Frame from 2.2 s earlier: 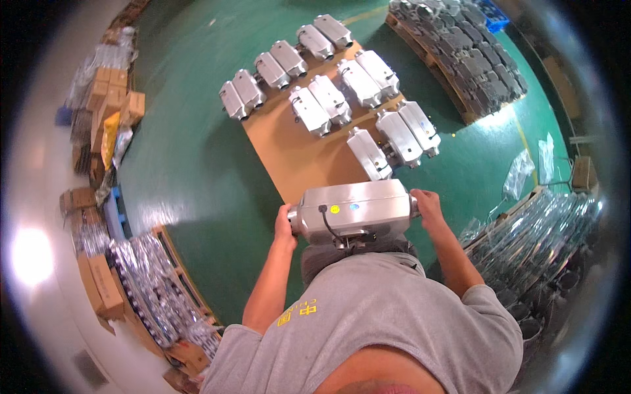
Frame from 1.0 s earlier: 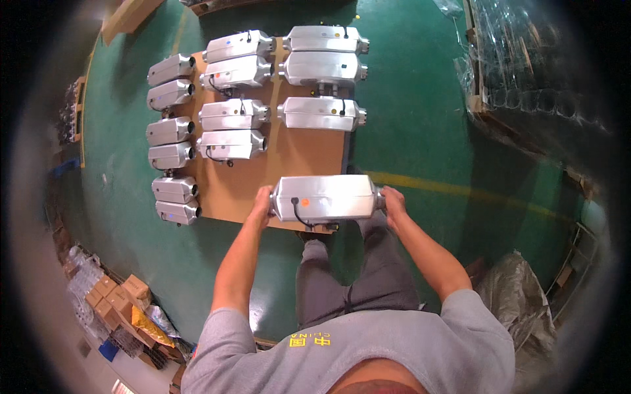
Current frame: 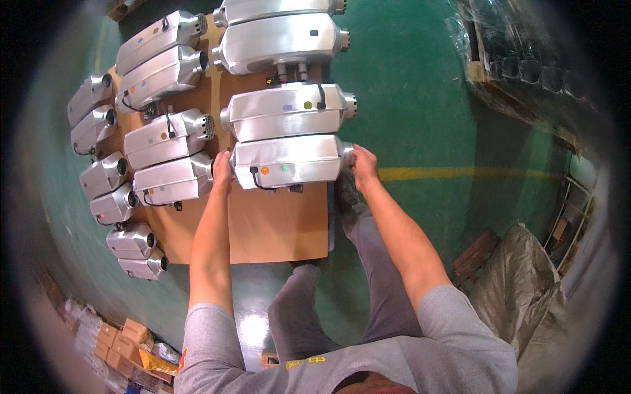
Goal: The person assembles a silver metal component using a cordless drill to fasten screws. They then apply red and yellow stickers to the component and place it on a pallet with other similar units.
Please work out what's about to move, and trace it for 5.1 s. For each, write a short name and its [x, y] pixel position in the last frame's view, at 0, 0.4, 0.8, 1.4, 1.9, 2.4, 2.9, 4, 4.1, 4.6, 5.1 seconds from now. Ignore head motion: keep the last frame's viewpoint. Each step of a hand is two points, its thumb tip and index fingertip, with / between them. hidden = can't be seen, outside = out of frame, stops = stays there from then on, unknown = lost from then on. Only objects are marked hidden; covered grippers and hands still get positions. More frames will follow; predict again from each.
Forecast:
left hand: [226, 151]/[229, 150] [221, 156]/[216, 153] [271, 308]/[259, 300] [330, 302]/[328, 281] [327, 325]/[323, 320] [458, 176]/[438, 151] [366, 147]/[348, 155] unknown
right hand: [352, 150]/[350, 144] [364, 150]/[360, 151] [418, 274]/[419, 275] [470, 261]/[466, 259] [471, 292]/[468, 291] [521, 214]/[517, 212] [539, 145]/[537, 148] unknown

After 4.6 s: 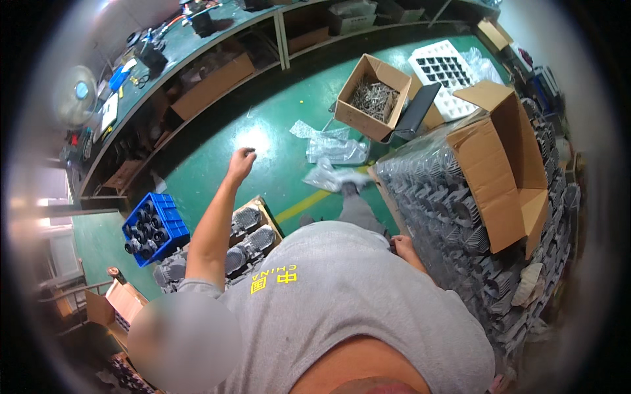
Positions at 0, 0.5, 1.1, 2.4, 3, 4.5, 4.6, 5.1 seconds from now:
left hand: [254, 156]/[254, 151] [264, 144]/[263, 143] [227, 117]/[228, 121] [297, 25]/[298, 27] [326, 9]/[331, 10] [330, 5]/[330, 5] stops
right hand: [391, 240]/[389, 241] [370, 190]/[369, 194] [348, 123]/[348, 127] [327, 94]/[326, 98] [299, 99]/[299, 106] [358, 49]/[359, 53] [352, 51]/[352, 54] [346, 72]/[350, 74]

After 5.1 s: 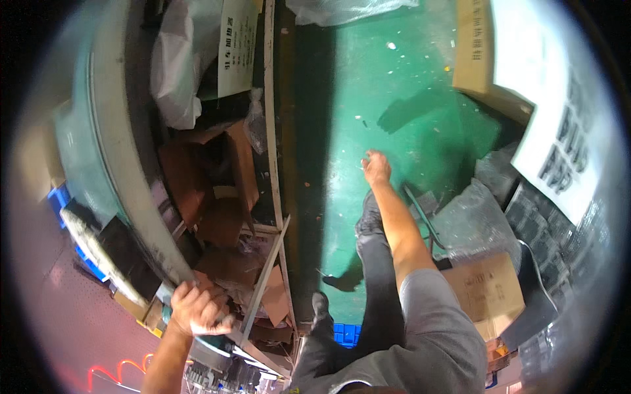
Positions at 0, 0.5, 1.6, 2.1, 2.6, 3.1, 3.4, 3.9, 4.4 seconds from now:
small dark screw: [365, 123] hidden [413, 238] hidden hidden hidden hidden hidden hidden
left hand: [232, 315]/[219, 300] [236, 316]/[218, 303] [357, 382]/[356, 364] [238, 372]/[250, 366] [273, 326]/[270, 322] [340, 271]/[330, 282] [429, 325]/[428, 317] [417, 340]/[419, 333] [462, 317]/[462, 313]
right hand: [364, 162]/[369, 152] [366, 137]/[366, 132] [360, 384]/[360, 373] [342, 380]/[343, 371] [420, 338]/[418, 340] [359, 350]/[360, 348] [315, 355]/[314, 353] [358, 364]/[356, 362] [407, 357]/[404, 355]

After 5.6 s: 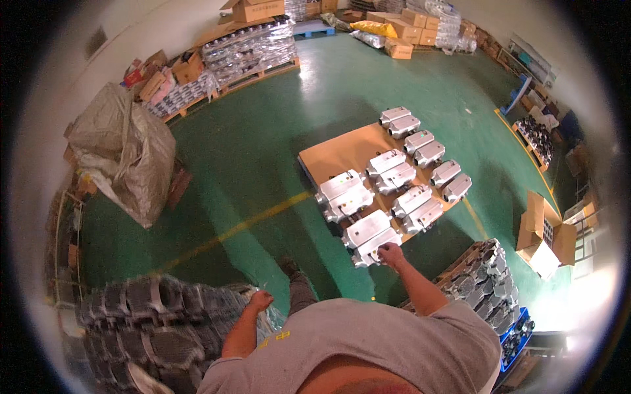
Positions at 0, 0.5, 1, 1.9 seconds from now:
left hand: [276, 296]/[274, 295] [254, 178]/[253, 178] [224, 169]/[223, 173] [268, 79]/[267, 81]
right hand: [383, 253]/[383, 253] [344, 241]/[348, 245] [305, 139]/[307, 142] [306, 113]/[305, 116]

